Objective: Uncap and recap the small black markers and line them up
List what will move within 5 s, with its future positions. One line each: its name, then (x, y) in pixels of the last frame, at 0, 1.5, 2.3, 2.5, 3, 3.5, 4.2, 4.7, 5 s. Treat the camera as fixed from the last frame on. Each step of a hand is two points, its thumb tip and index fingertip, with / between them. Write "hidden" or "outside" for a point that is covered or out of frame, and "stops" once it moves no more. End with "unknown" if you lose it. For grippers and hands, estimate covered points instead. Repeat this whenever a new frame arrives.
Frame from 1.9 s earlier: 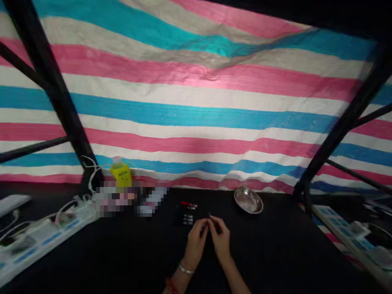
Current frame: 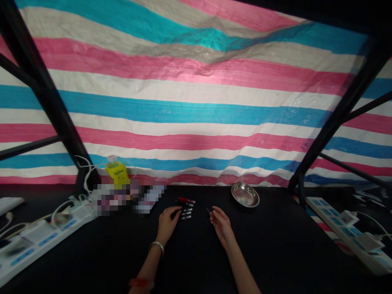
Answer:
small black marker: (183, 211) (195, 212) (200, 215) (200, 214) (196, 213) (196, 215) (198, 214) (182, 207) (184, 206)
small black marker: (183, 215) (193, 214) (193, 216) (194, 217) hidden hidden hidden (179, 217) (179, 217)
left hand: (180, 211)/(182, 208) (190, 215)/(191, 213) (194, 222)/(196, 218) (195, 221)/(197, 218) (196, 220)/(197, 213) (195, 218)/(196, 217) (198, 220)/(203, 211) (183, 206)/(188, 206) (184, 205)/(190, 204)
right hand: (214, 212)/(213, 208) (207, 209)/(210, 205) (212, 209)/(214, 206) (210, 209)/(211, 205) (202, 215)/(206, 208) (205, 216)/(209, 212) (205, 213)/(207, 212) (209, 212)/(210, 208) (212, 212)/(212, 209)

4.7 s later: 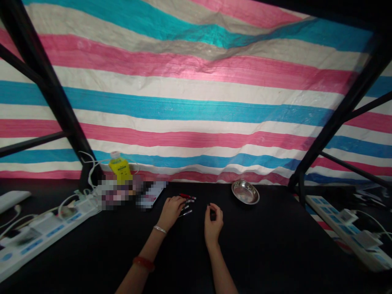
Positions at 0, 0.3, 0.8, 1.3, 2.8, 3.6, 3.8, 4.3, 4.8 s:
left hand: (184, 202)/(189, 202) (185, 201)/(190, 201) (187, 202)/(191, 201) (208, 216)/(215, 213) (199, 208)/(201, 206) (198, 206)/(197, 206) (197, 206)/(196, 205) (200, 208)/(201, 208) (200, 210)/(201, 204)
right hand: (209, 208)/(210, 204) (212, 208)/(212, 206) (217, 210)/(216, 206) (216, 214)/(215, 208) (203, 213)/(201, 208) (200, 212)/(198, 208) (201, 211)/(199, 208) (201, 213)/(200, 204) (203, 212)/(201, 204)

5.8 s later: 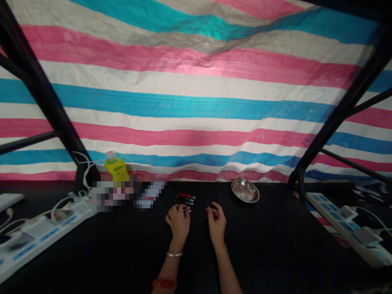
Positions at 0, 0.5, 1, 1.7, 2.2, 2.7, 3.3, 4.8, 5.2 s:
small black marker: (181, 210) (182, 209) (183, 209) (200, 210) (200, 210) (198, 209) (199, 207) (186, 205) (183, 205)
left hand: (186, 209)/(186, 208) (187, 209)/(186, 209) (187, 206)/(187, 206) (202, 212)/(204, 208) (203, 214)/(205, 210) (201, 212)/(201, 207) (200, 212)/(203, 204) (186, 206)/(186, 203) (197, 215)/(202, 206)
right hand: (209, 208)/(212, 203) (208, 208)/(211, 204) (208, 208)/(211, 204) (210, 207)/(212, 204) (207, 208)/(208, 208) (206, 209)/(206, 207) (207, 208)/(207, 210) (216, 212)/(214, 208) (209, 218)/(206, 203)

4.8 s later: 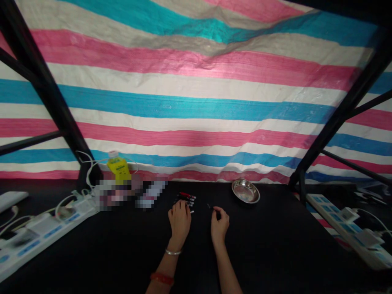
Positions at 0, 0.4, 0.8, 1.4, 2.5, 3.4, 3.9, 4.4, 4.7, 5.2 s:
small black marker: (189, 213) (189, 213) (189, 213) (189, 213) (189, 213) (184, 216) (180, 220) stops
left hand: (186, 206)/(187, 203) (197, 214)/(203, 206) (197, 218)/(207, 208) (200, 216)/(206, 211) (199, 214)/(204, 208) (189, 218)/(191, 219) (197, 218)/(200, 215) (200, 221)/(206, 214) stops
right hand: (216, 212)/(214, 208) (209, 218)/(207, 203) (207, 219)/(198, 208) (208, 218)/(199, 216) (210, 215)/(207, 205) (206, 215)/(202, 210) (209, 210)/(208, 204) (205, 211)/(205, 207) (204, 213)/(203, 208) (206, 211)/(206, 206)

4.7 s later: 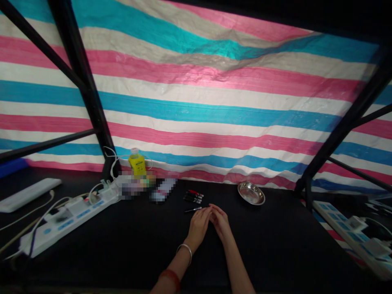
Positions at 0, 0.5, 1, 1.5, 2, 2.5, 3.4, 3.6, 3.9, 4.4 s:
small black marker: (193, 210) (193, 210) (193, 210) (193, 210) (193, 210) (197, 208) (209, 210) (208, 210) stops
left hand: (208, 215)/(213, 208) (208, 214)/(213, 209) (208, 214)/(213, 209) (208, 213)/(211, 209) (210, 213)/(209, 206) (196, 212)/(198, 206) (207, 213)/(210, 211) (207, 212)/(210, 210) (207, 212)/(210, 209) (204, 212)/(206, 206)
right hand: (211, 208)/(211, 205) (213, 207)/(213, 204) (213, 207)/(213, 203) (211, 208)/(210, 204) (213, 207)/(214, 203) (216, 206)/(218, 202) (217, 205)/(219, 201) (216, 205)/(218, 200) (213, 206)/(211, 203) (214, 207)/(215, 202)

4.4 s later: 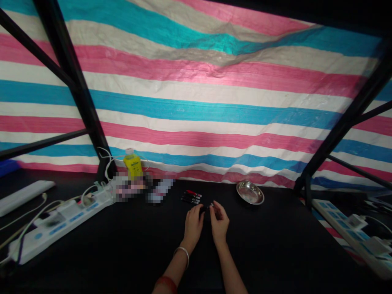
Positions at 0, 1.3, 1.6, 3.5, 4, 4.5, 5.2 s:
small black marker: (203, 209) (200, 208) (189, 208) (189, 204) stops
left hand: (202, 213)/(204, 207) (199, 214)/(203, 207) (192, 213)/(196, 206) unknown
right hand: (211, 208)/(213, 202) (210, 208)/(210, 208) (214, 207)/(214, 206) (218, 191)/(214, 194) (218, 190)/(216, 191) stops

